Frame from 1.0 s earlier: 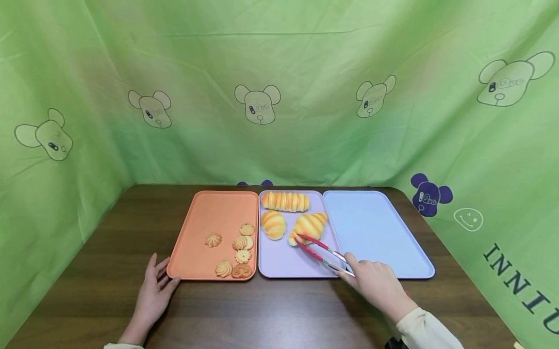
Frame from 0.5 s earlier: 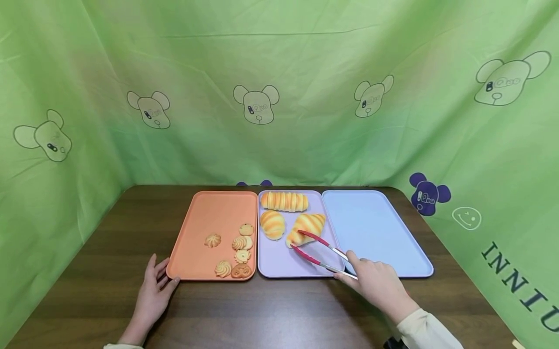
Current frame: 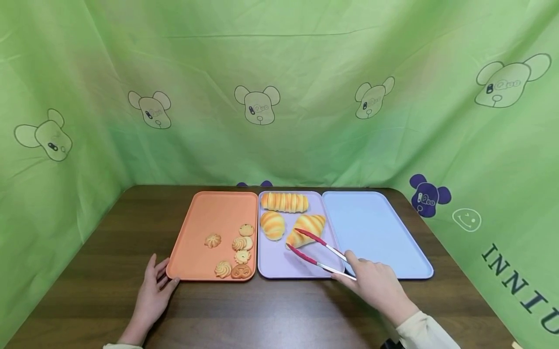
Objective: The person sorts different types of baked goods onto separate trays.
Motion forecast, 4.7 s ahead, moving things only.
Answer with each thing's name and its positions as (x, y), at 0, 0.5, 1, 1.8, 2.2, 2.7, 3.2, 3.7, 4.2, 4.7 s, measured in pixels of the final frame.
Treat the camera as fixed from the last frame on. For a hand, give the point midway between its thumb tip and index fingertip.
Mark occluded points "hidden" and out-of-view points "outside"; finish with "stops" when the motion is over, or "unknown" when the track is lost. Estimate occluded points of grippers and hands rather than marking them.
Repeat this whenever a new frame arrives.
red-tipped metal tongs: (329, 258) (312, 254) (290, 253) (273, 254) (268, 253) (267, 252) (267, 252) (267, 252) (273, 245) (287, 231)
golden swirl cookie: (238, 243) (238, 243) (238, 243) (238, 243) (238, 243) (238, 243) (239, 241) (239, 242) (244, 232) (259, 217)
right hand: (355, 269) (339, 266) (318, 265) (298, 263) (293, 262) (292, 261) (291, 261) (293, 261) (298, 254) (312, 242)

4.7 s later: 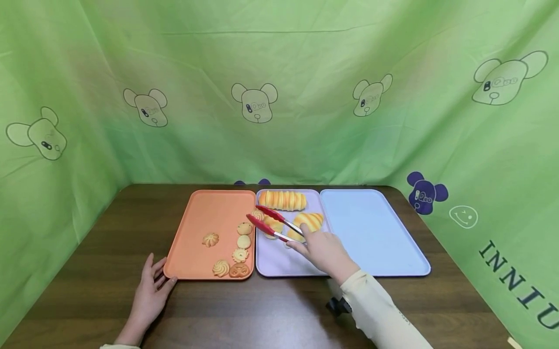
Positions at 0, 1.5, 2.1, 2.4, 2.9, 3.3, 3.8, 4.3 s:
red-tipped metal tongs: (286, 230) (336, 209) (348, 211) (351, 212) (351, 214) (350, 215) (351, 211) (335, 209)
golden swirl cookie: (257, 215) (313, 191) (330, 193) (335, 195) (336, 202) stops
right hand: (310, 240) (357, 221) (369, 221) (371, 221) (372, 220) (371, 220) (372, 218) (355, 219)

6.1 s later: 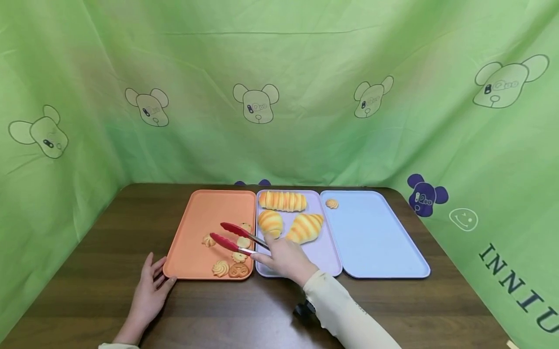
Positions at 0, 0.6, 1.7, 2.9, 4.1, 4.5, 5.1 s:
red-tipped metal tongs: (251, 244) (240, 248) (237, 248) (248, 239) (295, 223) (310, 220) (333, 217)
browned ridged rosette cookie: (209, 239) (209, 239) (209, 240) (219, 227) (267, 203) (283, 201) (308, 198)
right hand: (274, 253) (263, 254) (260, 259) (271, 245) (315, 230) (331, 227) (353, 226)

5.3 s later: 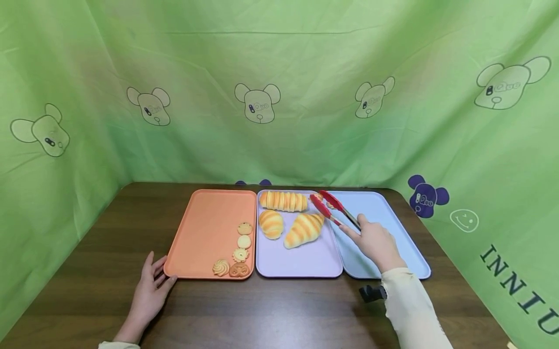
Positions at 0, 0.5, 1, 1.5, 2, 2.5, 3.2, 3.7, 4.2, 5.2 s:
red-tipped metal tongs: (343, 217) (357, 217) (365, 219) (370, 219) (372, 221) (372, 221) (370, 214) (345, 215) (317, 223) (272, 236)
browned ridged rosette cookie: (319, 198) (336, 199) (348, 202) (354, 203) stops
right hand: (363, 228) (378, 229) (386, 230) (391, 226) (394, 228) (394, 227) (389, 226) (364, 226) (338, 233) (292, 245)

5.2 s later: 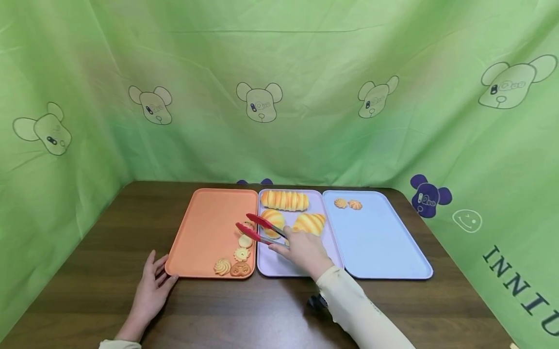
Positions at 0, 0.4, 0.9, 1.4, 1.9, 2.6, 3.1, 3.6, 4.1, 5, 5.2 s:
red-tipped metal tongs: (273, 236) (267, 237) (267, 236) (266, 235) (265, 232) stops
right hand: (293, 245) (287, 246) (286, 244) (286, 242) (283, 240) stops

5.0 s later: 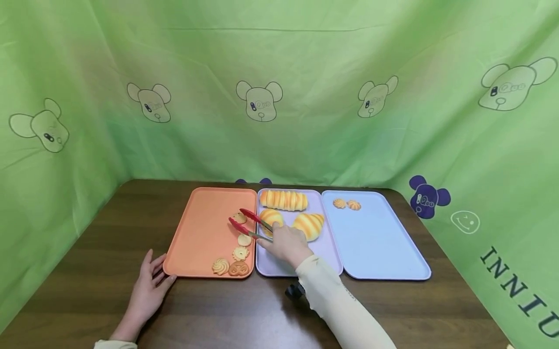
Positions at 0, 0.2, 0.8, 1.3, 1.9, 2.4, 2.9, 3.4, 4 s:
red-tipped metal tongs: (263, 231) (263, 230) (262, 230) (262, 227) (271, 221) (270, 222) (269, 223) (272, 225) (281, 227)
flat scalloped tan cookie: (239, 218) (239, 219) (240, 218) (239, 217) (246, 209) (243, 211) (241, 211) (241, 209) (247, 206)
right hand: (281, 239) (282, 238) (281, 238) (282, 237) (289, 232) (288, 234) (287, 235) (291, 235) (301, 239)

